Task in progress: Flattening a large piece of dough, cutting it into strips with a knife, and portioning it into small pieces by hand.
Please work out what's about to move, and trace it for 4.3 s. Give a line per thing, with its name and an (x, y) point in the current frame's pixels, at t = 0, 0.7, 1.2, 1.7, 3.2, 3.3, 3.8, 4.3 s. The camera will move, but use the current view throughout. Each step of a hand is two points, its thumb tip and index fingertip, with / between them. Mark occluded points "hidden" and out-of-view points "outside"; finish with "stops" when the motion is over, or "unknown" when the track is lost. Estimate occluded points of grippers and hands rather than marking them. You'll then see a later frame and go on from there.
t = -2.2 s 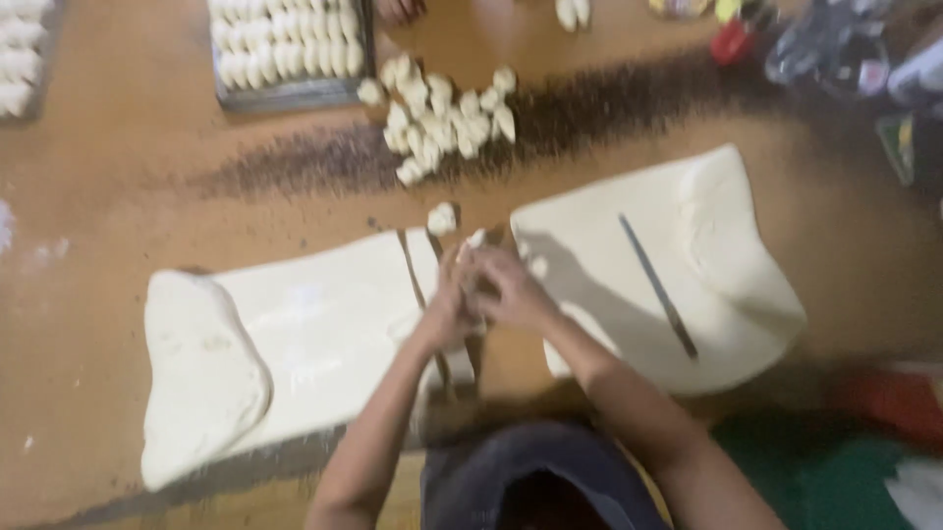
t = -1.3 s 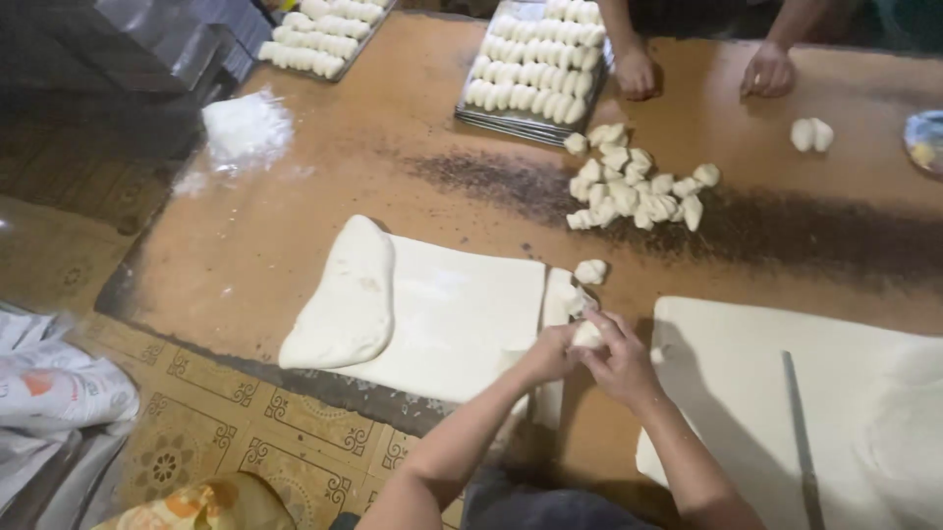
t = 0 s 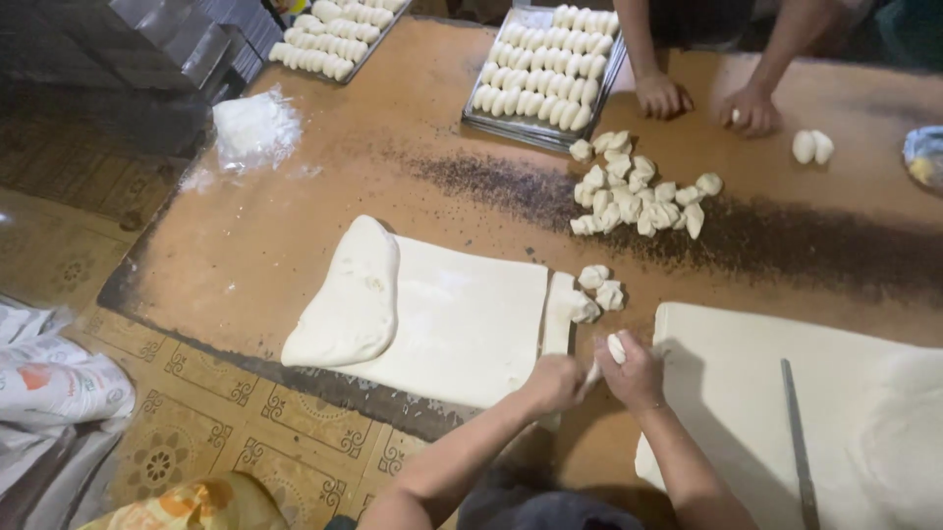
dough strip: (592, 375) (598, 369) (600, 350) hidden hidden hidden hidden hidden
dough strip: (557, 327) (557, 327) (557, 327) (557, 327) (803, 404) (800, 414) (660, 451) (613, 438)
bunch of small dough pieces: (595, 291) (595, 291) (595, 291) (601, 291) (737, 203) stops
left hand: (587, 383)/(576, 386) (596, 377)/(582, 385) (594, 360)/(601, 364) (544, 318)/(575, 281) (572, 389)/(587, 379) (554, 381)/(555, 362) (573, 375)/(576, 382) (564, 385)/(568, 376)
right hand: (598, 344)/(609, 345) (601, 336)/(612, 339) (591, 354)/(600, 324) (603, 337)/(649, 308) (686, 359)/(721, 361) (707, 376)/(756, 353) (577, 357)/(586, 367) (580, 376)/(604, 356)

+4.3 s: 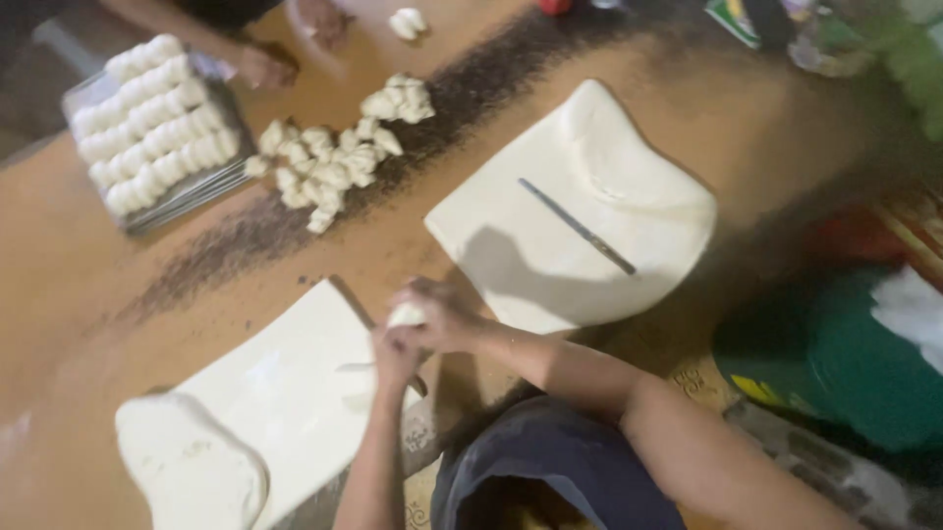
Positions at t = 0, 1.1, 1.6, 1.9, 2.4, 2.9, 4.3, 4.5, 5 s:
dough strip: (374, 374) (367, 371) (365, 365) (361, 345) (361, 336) (365, 333) (392, 316) hidden hidden
bunch of small dough pieces: hidden (354, 278) (354, 278) (354, 278) (354, 278) (354, 278) (354, 278) (382, 270) (341, 174)
left hand: (415, 339)/(413, 329) (441, 350)/(448, 344) (407, 340)/(411, 339) (378, 364)/(340, 313) (385, 336)/(379, 337) (385, 336)/(322, 283) (409, 324)/(403, 298) (381, 305)/(367, 278) (347, 239)/(317, 225)
right hand: (387, 333)/(386, 301) (421, 301)/(432, 284) (384, 335)/(387, 311) (378, 342)/(368, 295) (351, 339)/(345, 317) (368, 340)/(358, 327) (404, 295)/(402, 249) (394, 309)/(403, 243) (411, 204)/(404, 151)

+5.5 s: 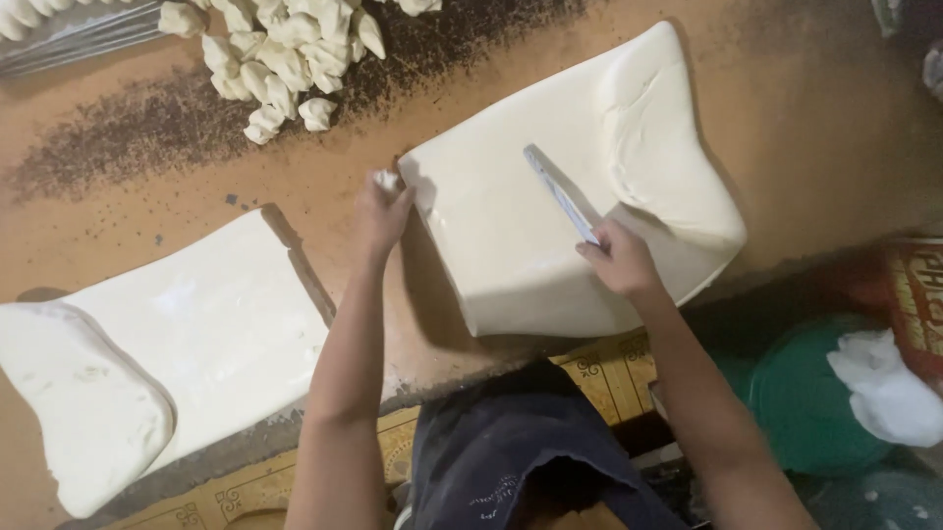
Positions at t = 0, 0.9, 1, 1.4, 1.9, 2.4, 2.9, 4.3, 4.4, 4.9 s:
long knife: (573, 211) (534, 369) (556, 429) (464, 131) (575, 439) (515, 174) (607, 317) (592, 195) stops
dough strip: hidden (453, 244) (453, 244) (453, 244) (453, 244) (453, 244) (453, 244) (453, 244) (453, 244) (480, 233)
left hand: (414, 193)/(392, 184) (403, 205)/(384, 206) (399, 235)/(383, 240) (414, 252)/(402, 252) (406, 249)/(394, 246) (410, 251)/(398, 252) (403, 248)/(391, 252) (445, 324)/(445, 293) (411, 333)/(402, 301) (453, 287)/(449, 263)
right hand: (578, 252)/(594, 249) (562, 421)/(539, 375) (580, 460)/(555, 421) (481, 176)/(468, 130) (604, 492)/(579, 438) (534, 221)/(519, 172) (615, 352)/(614, 317) (407, 238)/(402, 229) (379, 164)/(378, 128) (446, 248)/(460, 220)

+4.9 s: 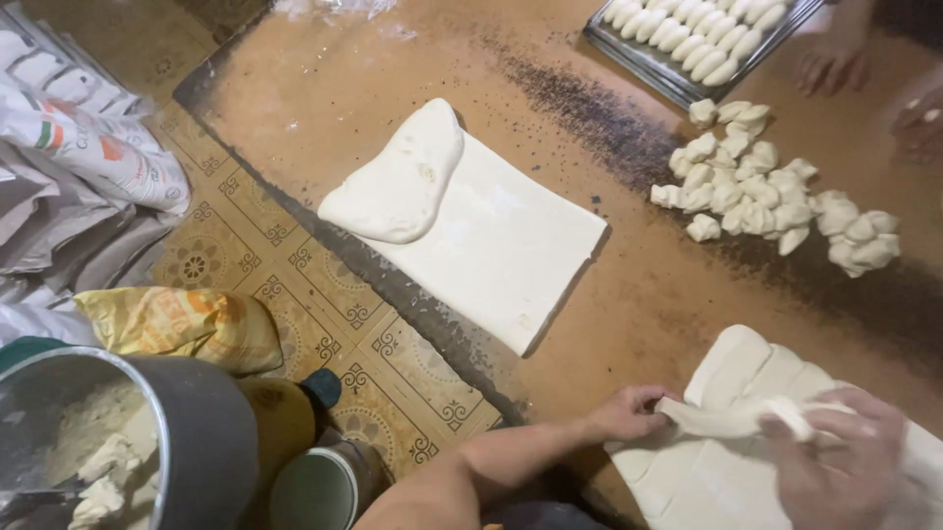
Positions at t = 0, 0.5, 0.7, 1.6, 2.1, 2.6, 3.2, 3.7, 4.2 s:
dough strip: (722, 421) (602, 394) (586, 386) (593, 357) (580, 349) (585, 335) (589, 325) (583, 337) (628, 330)
left hand: (664, 420)/(682, 407) (703, 508)/(721, 486) (669, 482)/(684, 420) (657, 442)/(657, 438) (652, 415)/(626, 417) (651, 370)/(654, 364) (641, 366)/(646, 364) (635, 389)/(615, 387) (627, 340)/(647, 331)
right hand: (760, 414)/(808, 419) (686, 475)/(721, 484) (682, 435)/(678, 463) (661, 373)/(706, 356) (675, 374)/(686, 392) (639, 357)/(667, 335) (650, 335)/(676, 335) (655, 357)/(665, 363) (665, 336)/(677, 312)

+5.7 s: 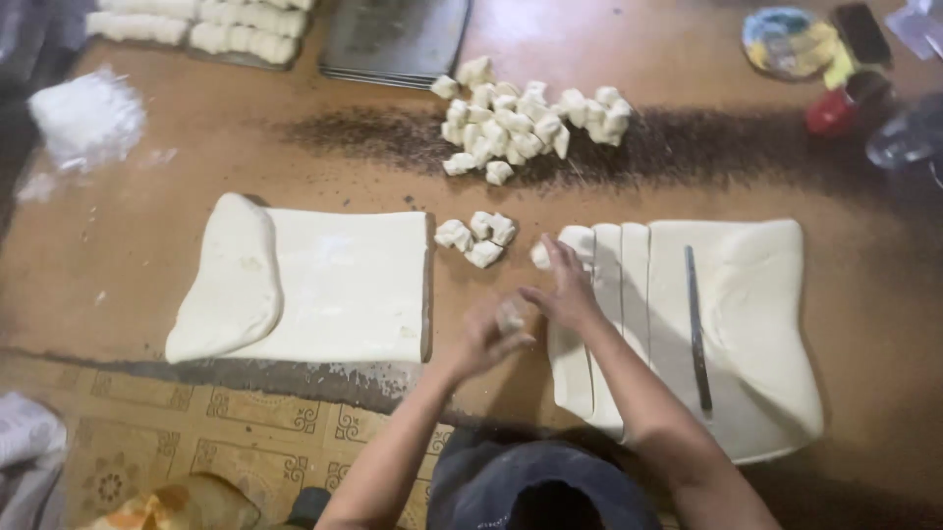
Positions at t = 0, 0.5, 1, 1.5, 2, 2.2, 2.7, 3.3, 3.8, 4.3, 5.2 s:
dough strip: (510, 317) (496, 288) (480, 276) (520, 323) hidden hidden hidden hidden hidden hidden hidden
dough strip: (573, 331) (573, 331) (573, 331) (573, 331) (573, 331) (573, 331) (573, 331) (537, 348) (469, 306) (463, 309) (460, 306)
bunch of small dough pieces: (476, 237) (476, 237) (476, 237) (476, 237) (494, 212) (497, 128) (505, 123) stops
left hand: (528, 348)/(521, 330) (503, 302)/(510, 285) (466, 310)/(488, 243) (539, 327)/(533, 326) (498, 223)/(491, 181) (467, 170)/(447, 141) (547, 334)/(533, 302) (509, 393)/(519, 303) (502, 287)/(501, 239) (520, 347)/(499, 349) (482, 338)/(507, 257)
right hand: (516, 290)/(542, 236) (479, 289)/(485, 272) (473, 292)/(482, 253) (520, 267)/(534, 258) (493, 228)/(503, 191) (493, 161)/(542, 117) (546, 268)/(546, 272) (605, 315)/(636, 295) (481, 276)/(473, 241) (524, 294)/(541, 301) (490, 325)/(502, 307)

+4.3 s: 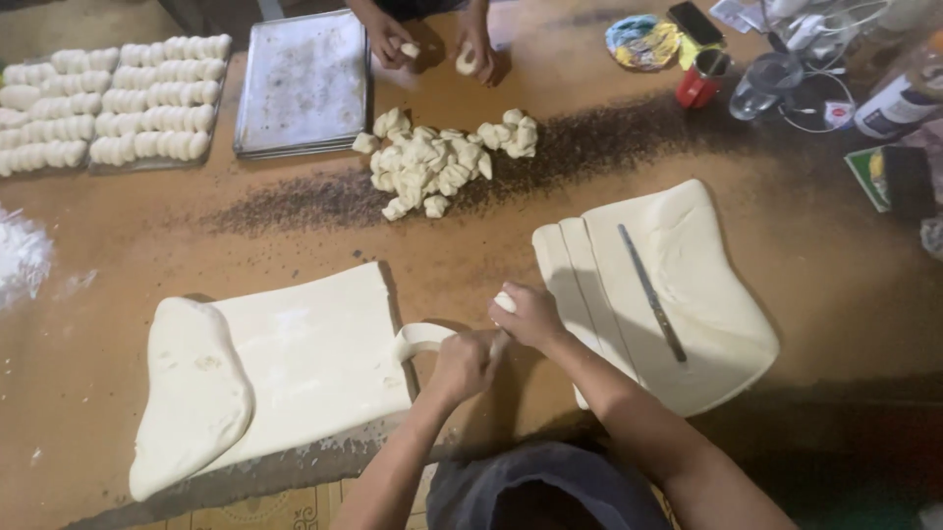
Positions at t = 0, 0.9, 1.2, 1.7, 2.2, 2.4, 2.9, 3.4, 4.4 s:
dough strip: (436, 337) (432, 336) (437, 334) (434, 323) (449, 353) (439, 330) (461, 319) (450, 312) (461, 298)
left hand: (500, 353)/(482, 362) (462, 358)/(462, 273) (494, 332)/(480, 350) (475, 315)/(464, 321) (495, 361)/(503, 363) (454, 342)/(444, 275) (469, 321)/(466, 328) (447, 325)/(429, 254) (469, 310)/(468, 296)
right hand: (488, 303)/(505, 305) (466, 343)/(472, 322) (474, 311)/(482, 308) (463, 306)/(460, 289) (496, 298)/(507, 283) (447, 337)/(449, 312) (440, 318)/(447, 296) (444, 319)/(444, 311) (453, 300)/(445, 276)

